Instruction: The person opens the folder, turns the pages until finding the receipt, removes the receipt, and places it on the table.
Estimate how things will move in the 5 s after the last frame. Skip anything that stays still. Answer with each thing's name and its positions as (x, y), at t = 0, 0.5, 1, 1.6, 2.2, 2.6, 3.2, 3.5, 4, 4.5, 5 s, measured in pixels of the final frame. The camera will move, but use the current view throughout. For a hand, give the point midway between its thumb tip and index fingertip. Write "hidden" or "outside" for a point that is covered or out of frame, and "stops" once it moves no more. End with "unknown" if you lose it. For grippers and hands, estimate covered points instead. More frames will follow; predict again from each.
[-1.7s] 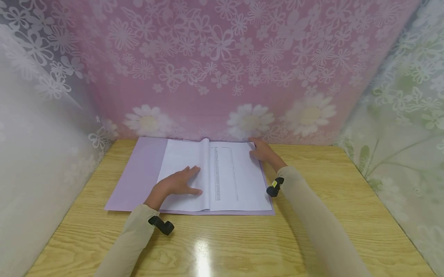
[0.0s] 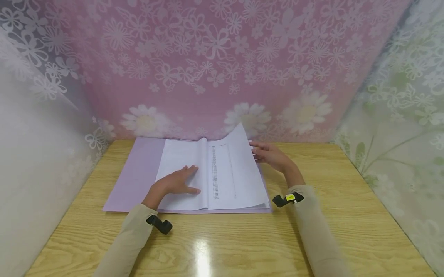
white printed sheet: (233, 171) (230, 170) (225, 168) (220, 169) (217, 169) (214, 170) (207, 170) (199, 171) (190, 170) (184, 173) (183, 174)
right hand: (254, 147) (247, 155) (234, 161) (229, 161) (226, 161) (225, 161) (222, 161) (221, 165) (220, 170) (223, 168) (229, 159)

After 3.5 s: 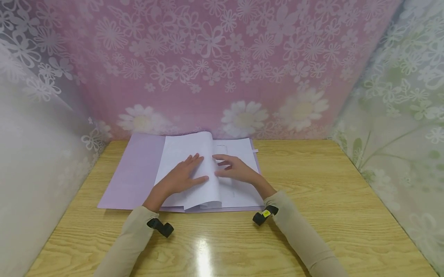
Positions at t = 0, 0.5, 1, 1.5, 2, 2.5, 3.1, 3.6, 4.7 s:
white printed sheet: (196, 170) (187, 170) (182, 172) (179, 173) stops
right hand: (219, 164) (217, 168) (220, 166) (227, 157) (242, 145) (251, 143) stops

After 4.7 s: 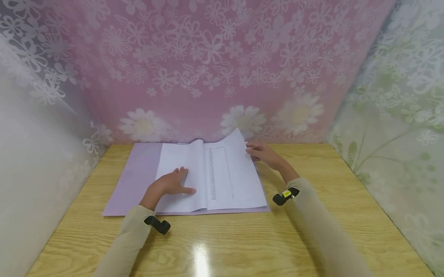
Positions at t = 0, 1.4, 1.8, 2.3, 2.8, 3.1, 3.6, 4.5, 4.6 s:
white printed sheet: (232, 172) (224, 169) (216, 171) (214, 172) (211, 173) (206, 173) (201, 173) (189, 171) (188, 171)
right hand: (250, 148) (231, 162) (227, 166) (226, 166) (223, 167) unknown

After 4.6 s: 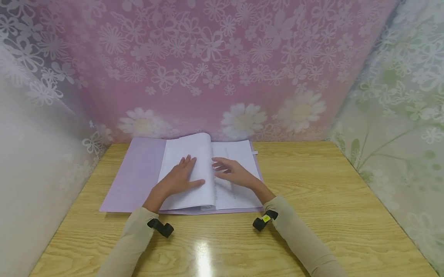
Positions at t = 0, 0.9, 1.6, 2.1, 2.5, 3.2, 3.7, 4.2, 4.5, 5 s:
white printed sheet: (188, 171) hidden hidden (179, 175) stops
right hand: (218, 166) (227, 156) (244, 145) (252, 144) stops

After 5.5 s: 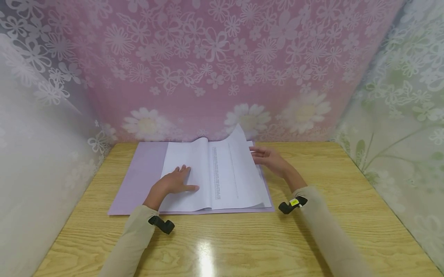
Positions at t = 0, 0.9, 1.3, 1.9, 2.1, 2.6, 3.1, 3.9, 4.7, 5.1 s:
white printed sheet: (235, 171) (229, 169) (224, 168) (219, 170) (219, 171) (215, 171) (212, 171) (197, 171) (189, 172) (187, 174)
right hand: (254, 154) (237, 158) (232, 161) (228, 164) (227, 164) (225, 164) (224, 164) (220, 166) (218, 170) (219, 170)

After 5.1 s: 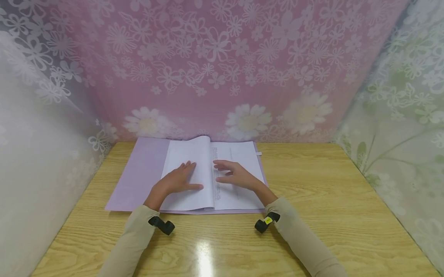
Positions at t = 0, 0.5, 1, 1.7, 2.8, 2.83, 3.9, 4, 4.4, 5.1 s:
right hand: (219, 170) (220, 168) (228, 157) (245, 146) (255, 147) (255, 147) (255, 146) (256, 146) (256, 146) (259, 152)

